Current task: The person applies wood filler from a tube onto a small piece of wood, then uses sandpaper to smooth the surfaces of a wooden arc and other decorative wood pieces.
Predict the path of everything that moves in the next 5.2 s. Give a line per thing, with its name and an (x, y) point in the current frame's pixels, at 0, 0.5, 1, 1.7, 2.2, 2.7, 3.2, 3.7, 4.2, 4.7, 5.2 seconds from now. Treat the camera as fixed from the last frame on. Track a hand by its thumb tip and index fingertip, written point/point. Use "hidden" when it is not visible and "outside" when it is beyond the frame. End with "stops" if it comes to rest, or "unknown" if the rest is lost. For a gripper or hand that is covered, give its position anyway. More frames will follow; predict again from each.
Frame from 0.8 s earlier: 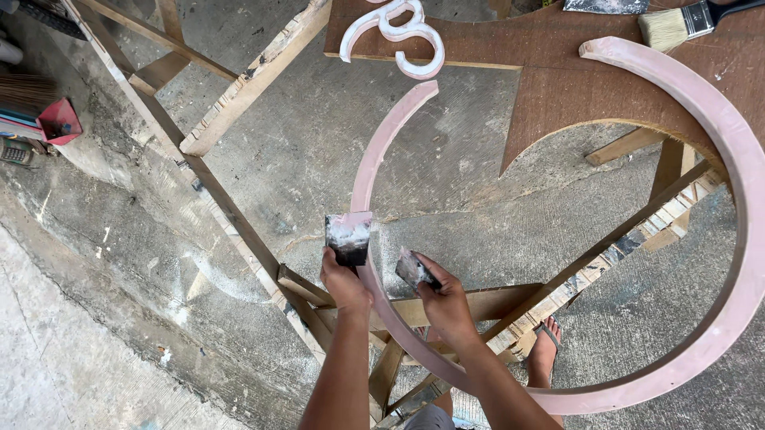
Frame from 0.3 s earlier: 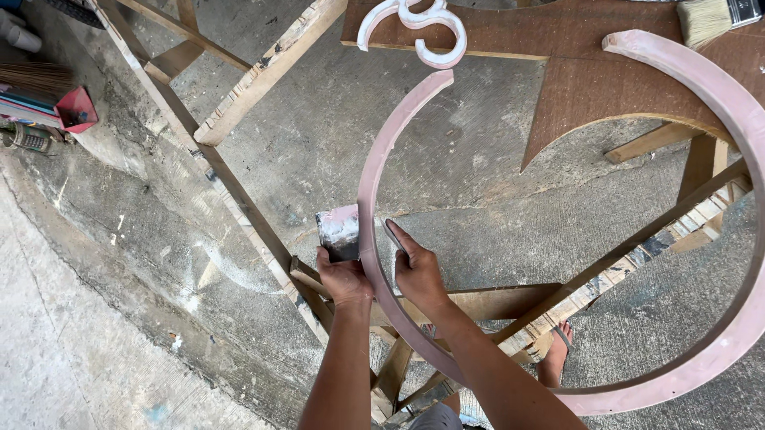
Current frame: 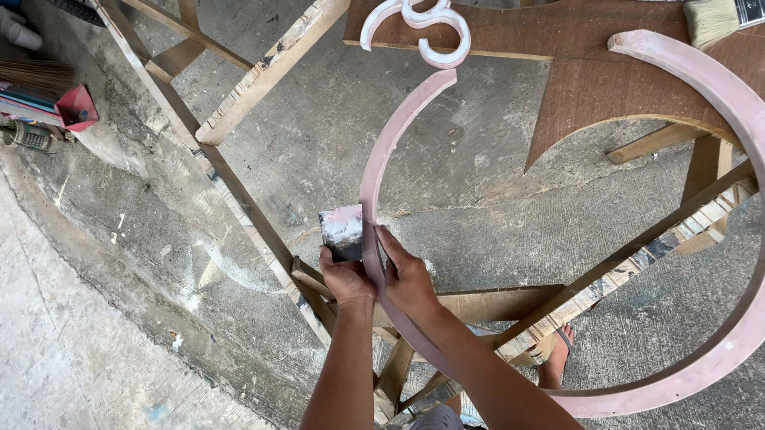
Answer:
wide metal scraper with pink filler: (342, 233) (351, 237) (368, 257) (372, 257) (342, 252) (347, 249) (349, 248) (351, 248) (349, 247) stops
small dark metal scraper: (381, 251) (428, 254) (401, 239) (403, 263) (409, 244) (396, 239) (395, 243) (397, 247) (397, 260) (402, 282) (412, 237)
left hand: (325, 244)/(342, 229) (325, 245)/(337, 244) (345, 244)/(350, 268) (349, 243)/(356, 271) (322, 260)/(332, 251) (329, 260)/(342, 250) stops
right hand: (395, 264)/(377, 228) (431, 268)/(408, 246) (432, 244)/(397, 237) (435, 262)/(400, 261) (417, 247)/(411, 230) (398, 243)/(391, 223) (399, 252)/(382, 229) (403, 257)/(383, 237) (403, 269)/(384, 247) (408, 294)/(386, 269) (416, 252)/(400, 228)

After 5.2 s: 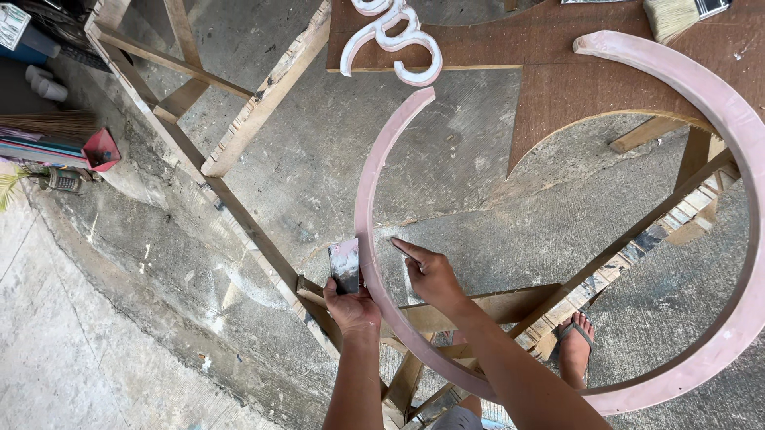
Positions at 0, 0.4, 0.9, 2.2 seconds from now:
small dark metal scraper: (404, 251) (389, 262) (395, 279) (389, 250)
right hand: (409, 265)/(390, 243) (402, 272)/(376, 256) (411, 285)/(385, 273) (406, 260)/(376, 247)

